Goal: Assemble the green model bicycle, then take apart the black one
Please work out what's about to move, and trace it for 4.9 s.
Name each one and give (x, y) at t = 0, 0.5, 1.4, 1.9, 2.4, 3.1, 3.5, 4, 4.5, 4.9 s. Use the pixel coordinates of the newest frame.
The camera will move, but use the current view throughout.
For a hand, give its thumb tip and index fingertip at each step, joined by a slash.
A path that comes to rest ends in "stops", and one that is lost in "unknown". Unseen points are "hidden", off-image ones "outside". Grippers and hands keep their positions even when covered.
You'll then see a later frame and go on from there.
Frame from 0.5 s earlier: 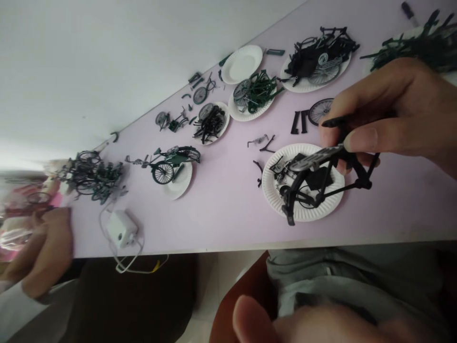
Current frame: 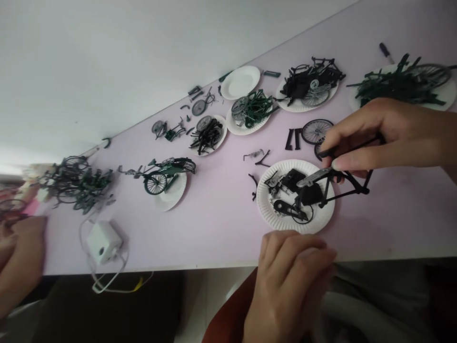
black model bicycle frame: (338, 183) (355, 211) (318, 222) (319, 224) stops
small black screwdriver: (343, 148) (351, 179) (325, 199) hidden hidden hidden (312, 176) hidden hidden hidden
black V-shaped bicycle strut: (263, 159) (263, 159) (263, 159) (243, 150) (239, 143) (248, 144) (263, 157) hidden hidden hidden
left hand: (329, 268)/(338, 259) (308, 216)/(312, 203) (245, 157)/(254, 154) (234, 153)/(240, 150) (227, 147)/(233, 144) (237, 145)/(246, 142) (257, 161)/(261, 161) (281, 182)/(276, 180) (280, 180)/(279, 181) (280, 179)/(275, 180)
right hand: (331, 169)/(315, 170) (332, 171)/(339, 179) (317, 207)/(321, 204) unknown

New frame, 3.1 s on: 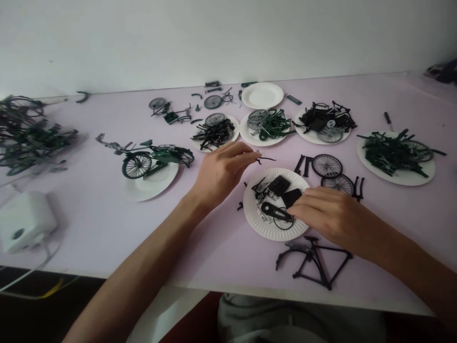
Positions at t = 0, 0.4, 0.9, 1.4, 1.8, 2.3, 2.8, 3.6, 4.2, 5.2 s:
black V-shaped bicycle strut: (263, 159) (275, 177) hidden hidden hidden hidden (295, 204) (297, 206) (295, 196) (288, 185)
left hand: (255, 158)/(262, 157) (272, 180)/(274, 181) (291, 208)/(286, 205) (292, 206)/(290, 206) (290, 204)/(286, 205) (290, 202)/(287, 208) (289, 200)/(288, 208) (293, 204)/(293, 209) (289, 198)/(278, 204) (282, 195)/(265, 200)
right hand: (306, 211)/(293, 218) (310, 204)/(310, 215) (305, 202)/(312, 202) (302, 207)/(310, 205) (301, 202)/(309, 201) (302, 203)/(313, 200) (301, 204)/(314, 199) (303, 215)/(320, 203) (305, 201)/(315, 197) (292, 219)/(276, 214)

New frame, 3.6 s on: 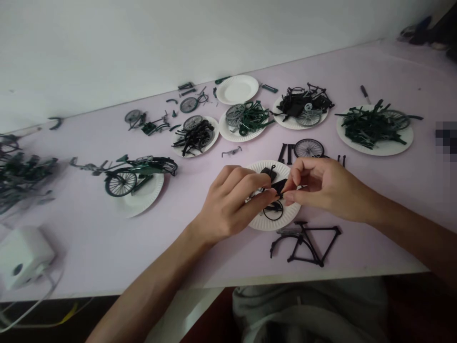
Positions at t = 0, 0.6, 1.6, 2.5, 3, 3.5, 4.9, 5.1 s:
black V-shaped bicycle strut: (278, 194) (276, 185) (267, 175) (273, 182) (274, 185) (275, 185) (260, 164) (261, 164)
left hand: (273, 193)/(272, 198) (269, 188)/(260, 195) (262, 186)/(249, 194) (269, 192)/(253, 206) (272, 196)/(254, 211) (272, 196)/(253, 211) (254, 168)/(245, 190) (256, 169)/(246, 191)
right hand: (283, 202)/(299, 188) (284, 188)/(293, 183) (277, 208)/(262, 206) (287, 173)/(290, 167) (286, 176)/(285, 171) (284, 177)/(287, 175) (275, 210)/(272, 203) (276, 205)/(273, 204)

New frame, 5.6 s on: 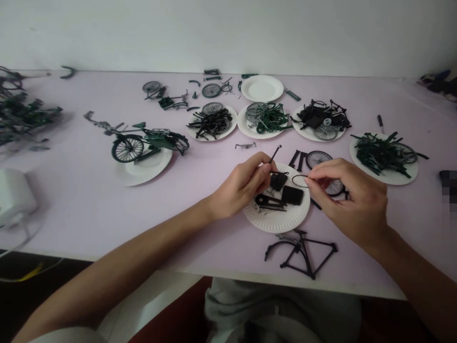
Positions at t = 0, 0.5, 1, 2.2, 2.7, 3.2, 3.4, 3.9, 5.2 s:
small black screwdriver: (316, 204) (316, 204) hidden hidden hidden hidden (312, 202) (315, 207) (303, 223)
black V-shaped bicycle strut: (273, 157) (284, 167) (287, 188) (306, 186) (296, 184) (280, 189) (283, 194) (288, 206) (298, 219)
thin black U-shaped wire stay: (301, 181) (292, 183) hidden (300, 190) (286, 186) (262, 190) hidden hidden hidden
left hand: (273, 165)/(273, 175) (280, 177)/(280, 187) (285, 188)/(276, 196) (282, 203)/(260, 197) (282, 186)/(275, 184) (276, 193)/(271, 191) (279, 200)/(275, 196) (284, 211)/(276, 206) (288, 227)/(287, 218)
right hand: (309, 181)/(309, 181) (294, 196)/(295, 190) (298, 196)/(296, 201) (316, 188)/(314, 195) (316, 188)/(314, 196) (307, 198)/(309, 198) (310, 204)/(315, 209) (324, 211)/(317, 211) (296, 223)/(309, 232)

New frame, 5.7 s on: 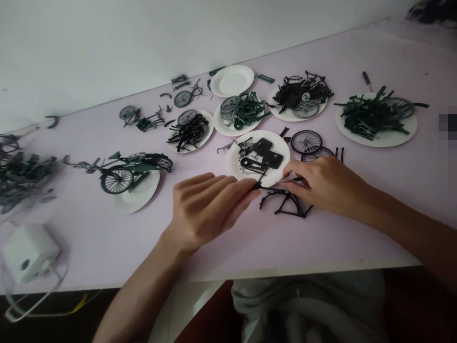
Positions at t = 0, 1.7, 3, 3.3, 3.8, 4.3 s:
small black screwdriver: (294, 179) hidden hidden (318, 167) (315, 167) (317, 173)
black V-shaped bicycle strut: (262, 185) hidden (302, 217) hidden hidden hidden
right hand: (284, 183)/(287, 178) (312, 150)/(325, 158) unknown

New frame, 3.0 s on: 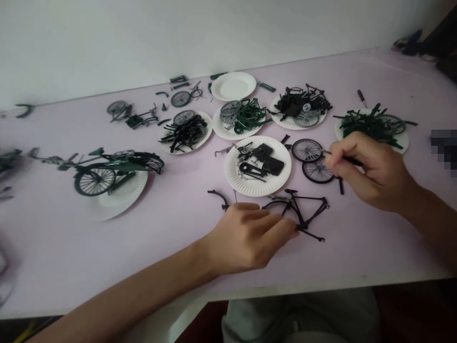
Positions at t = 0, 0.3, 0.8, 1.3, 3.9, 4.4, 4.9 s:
left hand: (288, 225)/(285, 228) (270, 219)/(270, 218) (272, 223)/(271, 226) (272, 220)/(271, 227) (276, 226)/(270, 230) (275, 221)/(263, 231) (276, 221)/(264, 230)

